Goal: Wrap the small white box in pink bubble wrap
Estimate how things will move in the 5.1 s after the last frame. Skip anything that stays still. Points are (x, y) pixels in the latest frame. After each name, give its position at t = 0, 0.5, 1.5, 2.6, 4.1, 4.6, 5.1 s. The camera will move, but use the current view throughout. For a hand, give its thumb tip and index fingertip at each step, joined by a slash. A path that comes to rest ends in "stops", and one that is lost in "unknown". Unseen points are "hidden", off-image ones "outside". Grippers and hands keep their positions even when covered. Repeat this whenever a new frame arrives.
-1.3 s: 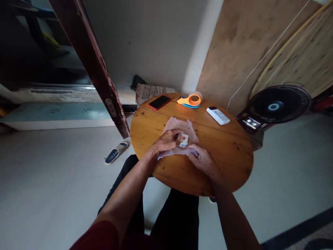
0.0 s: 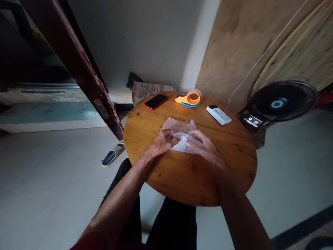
left hand: (180, 139)/(173, 142) (180, 138)/(176, 140) (178, 137)/(177, 136) (166, 135)/(168, 129) (159, 140)/(159, 140) (162, 139)/(159, 139) (163, 138)/(162, 140)
right hand: (189, 144)/(188, 134) (193, 136)/(192, 140) (190, 139)/(187, 135) (181, 146)/(182, 140) stops

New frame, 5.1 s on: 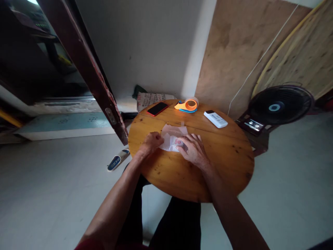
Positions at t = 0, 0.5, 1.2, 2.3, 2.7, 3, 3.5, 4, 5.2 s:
left hand: (162, 140)/(161, 142) (176, 139)/(176, 141) (168, 137)/(169, 130) (166, 134)/(165, 134) (171, 133)/(170, 135) (170, 135)/(171, 131) (168, 134)/(168, 135) (172, 137)/(173, 135) (176, 141)/(177, 138)

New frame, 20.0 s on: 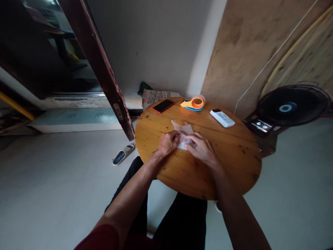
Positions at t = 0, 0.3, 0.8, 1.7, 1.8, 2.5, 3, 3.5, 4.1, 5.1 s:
left hand: (178, 137)/(181, 136) (178, 137)/(181, 136) (178, 137)/(181, 136) (178, 137)/(181, 136) (178, 137)/(181, 136) (175, 135)/(177, 133) (172, 134)/(175, 133) (171, 133)/(173, 134) (178, 134)/(181, 132) (184, 145)/(191, 141)
right hand: (187, 144)/(185, 141) (187, 144)/(185, 141) (187, 144)/(185, 140) (187, 144)/(185, 140) (187, 144)/(185, 140) (186, 145)/(185, 136) (187, 147)/(184, 136) (192, 141)/(190, 132) (187, 144)/(183, 142) (189, 143)/(187, 135)

